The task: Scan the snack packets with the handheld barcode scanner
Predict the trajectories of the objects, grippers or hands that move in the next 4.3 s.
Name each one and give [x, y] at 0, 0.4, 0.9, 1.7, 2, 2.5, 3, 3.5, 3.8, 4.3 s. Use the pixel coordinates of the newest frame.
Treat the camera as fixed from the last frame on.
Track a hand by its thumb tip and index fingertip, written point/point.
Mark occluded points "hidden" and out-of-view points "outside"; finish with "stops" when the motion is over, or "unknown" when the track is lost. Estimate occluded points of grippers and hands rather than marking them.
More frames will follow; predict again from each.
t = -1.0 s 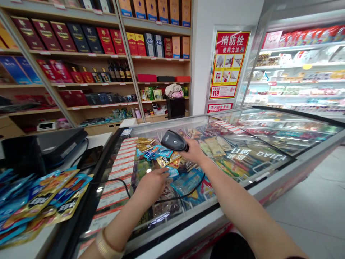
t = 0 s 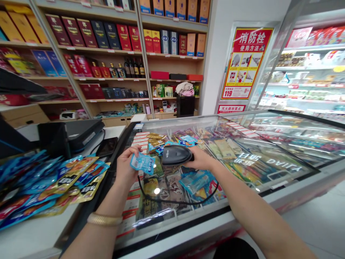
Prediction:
black handheld barcode scanner: [176, 155] [176, 157] [176, 157] [182, 146] [185, 143] [188, 138] [185, 140] [185, 142] [177, 151] [175, 156]
small blue snack packet: [142, 163] [145, 164] [147, 165] [101, 157] hidden hidden hidden hidden hidden hidden
small blue snack packet: hidden hidden hidden hidden hidden [163, 148] [164, 147] [148, 144] [133, 150] [134, 151]
left hand: [143, 153]/[138, 157] [144, 154]/[141, 159] [144, 154]/[142, 160] [98, 149]/[98, 153] [90, 149]/[82, 154] [142, 145]/[140, 137] [162, 152]/[161, 149] [146, 151]/[146, 155] [146, 153]/[141, 154] [146, 154]/[143, 155]
right hand: [182, 165]/[178, 161] [181, 168]/[178, 165] [181, 168]/[177, 165] [185, 157]/[181, 151] [187, 154]/[183, 148] [190, 149]/[187, 142] [188, 151]/[187, 146] [187, 152]/[186, 148] [180, 162]/[178, 157] [181, 166]/[177, 162]

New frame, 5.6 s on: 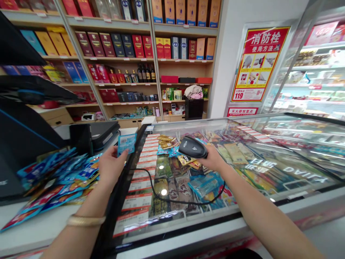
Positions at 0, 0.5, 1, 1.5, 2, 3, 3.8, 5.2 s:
black handheld barcode scanner: [192, 147] [195, 144] [197, 141] [199, 138] [196, 141] [185, 158] [197, 145] [201, 141]
small blue snack packet: [174, 152] [174, 152] [174, 152] [187, 149] [168, 149] [162, 151] [131, 144] hidden
left hand: [128, 151]/[124, 150] [88, 164]/[89, 160] [166, 157]/[165, 147] [186, 148]/[183, 143] [171, 154]/[166, 142] [163, 157]/[156, 141] [136, 149]/[122, 134] [169, 139]/[168, 136]
right hand: [194, 158]/[192, 154] [197, 154]/[196, 151] [199, 151]/[198, 147] [201, 148]/[199, 144] [199, 151]/[198, 148] [191, 167]/[189, 162] [202, 154]/[199, 150] [205, 150]/[204, 144]

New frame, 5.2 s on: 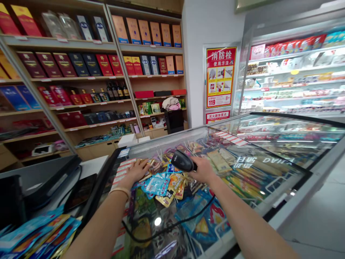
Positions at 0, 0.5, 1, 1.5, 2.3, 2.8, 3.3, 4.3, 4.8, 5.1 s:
black handheld barcode scanner: [183, 161] [180, 163] [177, 168] [171, 174] [170, 176] [170, 175] [172, 174] [178, 169] [177, 166] [176, 166]
gold snack packet: [149, 165] [145, 180] [137, 181] [131, 178] [132, 182] [132, 182] [126, 183] outside outside outside
gold snack packet: [146, 175] [136, 202] [133, 215] [133, 215] [133, 215] [133, 215] [133, 215] [133, 215] [133, 215] [134, 210]
left hand: [149, 164]/[148, 160] [140, 185]/[138, 178] [136, 187]/[126, 181] [132, 189]/[125, 190] [136, 192]/[129, 193] [136, 192]/[129, 193] [129, 189]/[123, 189] outside [116, 215]/[109, 208] [135, 201]/[125, 185]
right hand: [188, 170]/[186, 164] [186, 172]/[184, 167] [182, 177]/[181, 171] [177, 185]/[175, 181] [176, 188]/[174, 183] [177, 187]/[174, 182] [177, 185]/[175, 180] [182, 179]/[181, 176] stops

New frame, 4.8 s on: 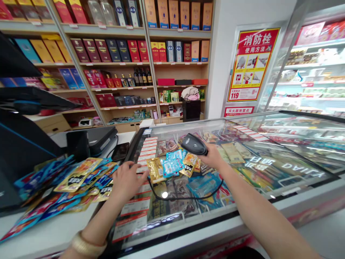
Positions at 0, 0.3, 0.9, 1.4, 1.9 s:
black handheld barcode scanner: [194, 145] [192, 144] [193, 143] [189, 149] [186, 152]
gold snack packet: [156, 170] [157, 170] [145, 145] [151, 149] [152, 149]
left hand: [144, 169]/[138, 165] [156, 165]/[149, 153] [144, 150]/[137, 148] [150, 156]/[143, 156] [151, 157]/[144, 158]
right hand: [196, 154]/[196, 151] [196, 154]/[196, 152] [196, 153]/[196, 151] [193, 159]/[191, 155] [191, 162]/[189, 158]

